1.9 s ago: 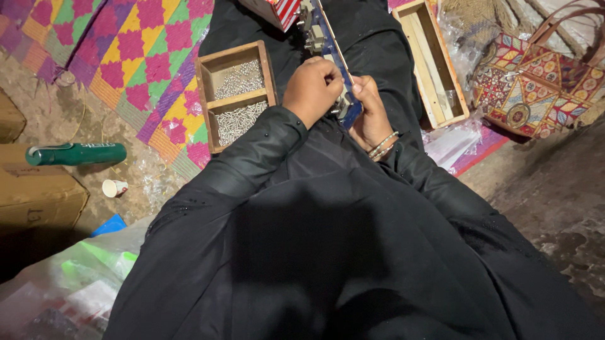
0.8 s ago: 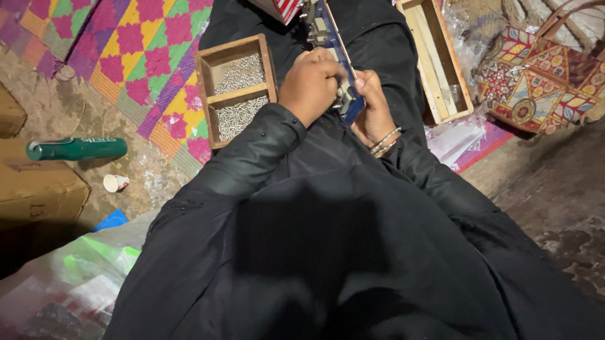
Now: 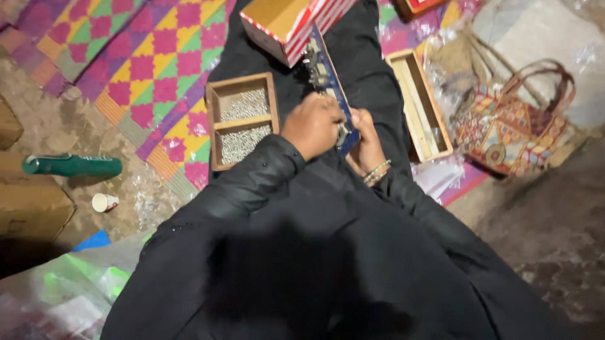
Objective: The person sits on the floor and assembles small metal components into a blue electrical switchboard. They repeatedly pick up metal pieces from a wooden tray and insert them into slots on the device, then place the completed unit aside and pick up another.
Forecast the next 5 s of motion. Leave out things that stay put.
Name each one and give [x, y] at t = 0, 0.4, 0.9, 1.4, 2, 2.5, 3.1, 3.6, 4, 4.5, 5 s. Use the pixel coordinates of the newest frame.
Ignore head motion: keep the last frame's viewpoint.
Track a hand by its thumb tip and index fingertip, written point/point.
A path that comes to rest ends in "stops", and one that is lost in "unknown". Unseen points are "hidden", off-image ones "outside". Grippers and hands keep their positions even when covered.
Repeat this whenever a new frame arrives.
blue switchboard panel with white switches and sockets: [331, 87] [332, 89] [337, 92] [338, 91] [336, 88] [322, 55] [334, 89] [336, 85] [332, 80] [328, 71] [332, 84]
two-compartment wooden tray of screws and nuts: [243, 122] [243, 122] [253, 125] [256, 123] [244, 119] stops
left hand: [333, 120]/[341, 117] [329, 130]/[314, 80] [261, 159]/[242, 126] [244, 160]/[234, 128] [253, 102]/[209, 54] [292, 201]/[297, 186] [332, 264]/[364, 232] [303, 113]/[305, 102] [337, 100]/[334, 94] [344, 97]/[341, 97] [332, 89]/[334, 75]
right hand: [356, 116]/[347, 111] [361, 107]/[348, 104] [363, 101]/[339, 99] [366, 98]/[344, 96] [366, 97]/[341, 95] [372, 96]/[349, 96] [369, 98]/[343, 96] [362, 97]/[339, 97] [361, 97]/[345, 94] [360, 97]/[350, 96] [360, 99]/[340, 93]

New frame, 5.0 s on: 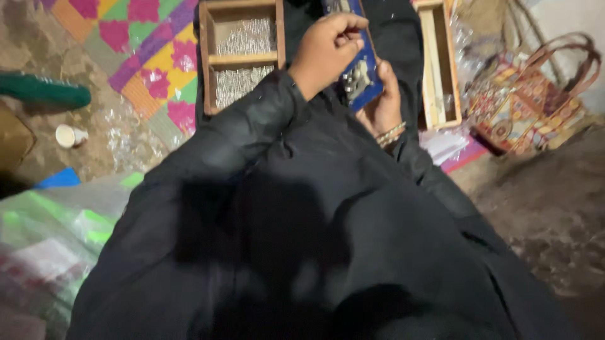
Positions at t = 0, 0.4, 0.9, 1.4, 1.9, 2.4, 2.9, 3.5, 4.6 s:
blue switchboard panel with white switches and sockets: [354, 42] [348, 37] [350, 39] [353, 42] [357, 37] [353, 33] [350, 31] [361, 41] [367, 27]
left hand: [354, 49]/[359, 31] [352, 53]/[354, 47] [344, 66]/[353, 58] [367, 88]/[364, 77] [368, 87]/[371, 76] [368, 85]/[370, 75] [371, 83]/[371, 72] [348, 98]/[347, 82] [344, 89]/[339, 76]
right hand: [383, 67]/[359, 55] [382, 70]/[365, 64] [380, 71]/[364, 65] [383, 65]/[360, 56] [385, 64]/[363, 55] [383, 64]/[365, 58] [381, 65]/[364, 57] [402, 60]/[371, 49] [421, 70]/[381, 47]

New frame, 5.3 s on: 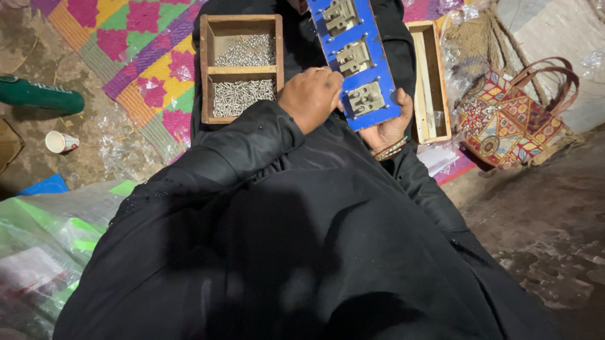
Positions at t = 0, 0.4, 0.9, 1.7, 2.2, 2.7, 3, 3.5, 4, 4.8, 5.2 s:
blue switchboard panel with white switches and sockets: [348, 40] [346, 39] [343, 38] [341, 42] [338, 45] [338, 48] [336, 47] [322, 53] [320, 51] [317, 58] [314, 59]
left hand: [341, 92]/[336, 85] [339, 93]/[334, 85] [339, 86]/[333, 83] [323, 60]/[311, 55] [319, 57]/[315, 48] [319, 63]/[318, 51] [312, 70]/[316, 55] [279, 28]/[265, 27] [268, 27]/[259, 25] [231, 8]/outside [231, 12]/[221, 3]
right hand: [404, 89]/[369, 68] [403, 88]/[368, 67] [402, 88]/[365, 66] [401, 92]/[354, 65] [402, 93]/[354, 65] [402, 94]/[354, 66] [401, 95]/[353, 65] [393, 97]/[343, 67] [392, 94]/[340, 68] [391, 98]/[336, 71] [388, 98]/[335, 69]

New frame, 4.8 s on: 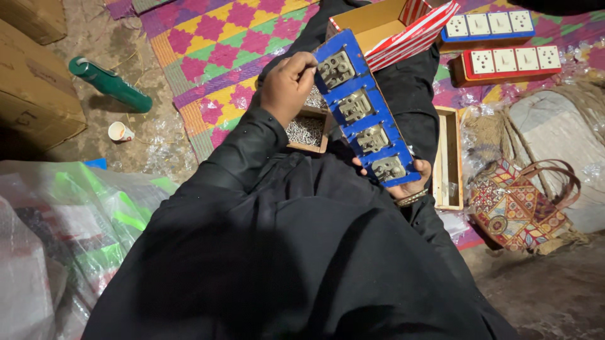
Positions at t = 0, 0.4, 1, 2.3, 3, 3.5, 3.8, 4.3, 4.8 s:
blue switchboard panel with white switches and sockets: [364, 119] [361, 119] [359, 123] [355, 126] [394, 134] [525, 145] [496, 151] [460, 169] [455, 165]
left hand: [312, 68]/[312, 61] [310, 70]/[305, 63] [302, 69]/[304, 59] [312, 72]/[306, 58] [334, 77]/[331, 34] [301, 106]/[387, 42] [347, 159]/[359, 121] [337, 160]/[341, 138] [337, 159]/[339, 140]
right hand: [420, 163]/[376, 133] [418, 162]/[376, 131] [416, 162]/[375, 131] [400, 177]/[382, 154] [372, 180]/[359, 132] [518, 161]/[507, 133] [460, 160]/[499, 155] [430, 182]/[462, 170] [425, 176]/[456, 166]

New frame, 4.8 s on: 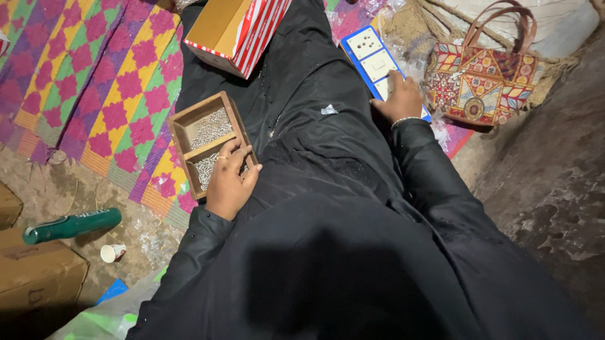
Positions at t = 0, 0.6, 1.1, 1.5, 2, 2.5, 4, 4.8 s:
blue switchboard panel with white switches and sockets: [384, 76] [386, 82] [383, 81] [383, 81] [381, 72] [381, 74] [398, 74] [257, 101]
long wooden switchboard base box: [372, 83] [372, 83] [372, 83] [372, 83] [372, 83] [372, 83] [399, 82] [271, 108]
two-compartment wooden tray of screws and nuts: [212, 144] [213, 149] [210, 149] [205, 144] [205, 140] [201, 140] [214, 147] [170, 158]
left hand: [259, 166]/[250, 148] [258, 168]/[249, 151] [256, 171]/[247, 152] [253, 166]/[243, 148] [254, 162]/[244, 144] [251, 162]/[242, 145] [219, 143]/[186, 123] [220, 112]/[218, 89]
right hand: [373, 102]/[393, 72] [375, 106]/[394, 76] [348, 126]/[353, 101] [353, 118]/[347, 108] [376, 98]/[397, 69] [375, 100]/[380, 75] [405, 94]/[424, 60] [337, 107]/[303, 74]

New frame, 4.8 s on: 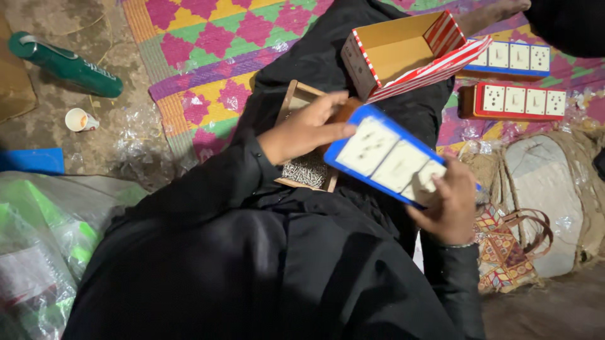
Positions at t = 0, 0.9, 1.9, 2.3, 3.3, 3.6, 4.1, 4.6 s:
blue switchboard panel with white switches and sockets: [402, 168] [374, 118] [206, 29] [217, 28] [234, 43] stops
long wooden switchboard base box: [383, 165] [370, 125] [222, 44] [235, 43] [248, 57] stops
two-compartment wooden tray of screws and nuts: [308, 138] [308, 138] [297, 140] [312, 145] [286, 152] [287, 152] [283, 155] [289, 164]
left hand: [352, 131]/[354, 99] [293, 121]/[296, 91] [172, 61]/[182, 58] [187, 67]/[192, 73] [286, 124]/[276, 84] [286, 119]/[280, 84] [284, 117]/[278, 82] [279, 123]/[276, 88]
right hand: [410, 203]/[434, 173] [406, 161]/[478, 143] [301, 191]/[311, 148] [307, 190]/[319, 147] [419, 315]/[402, 251] [458, 305]/[468, 253] [500, 290]/[522, 253] outside/[509, 299]

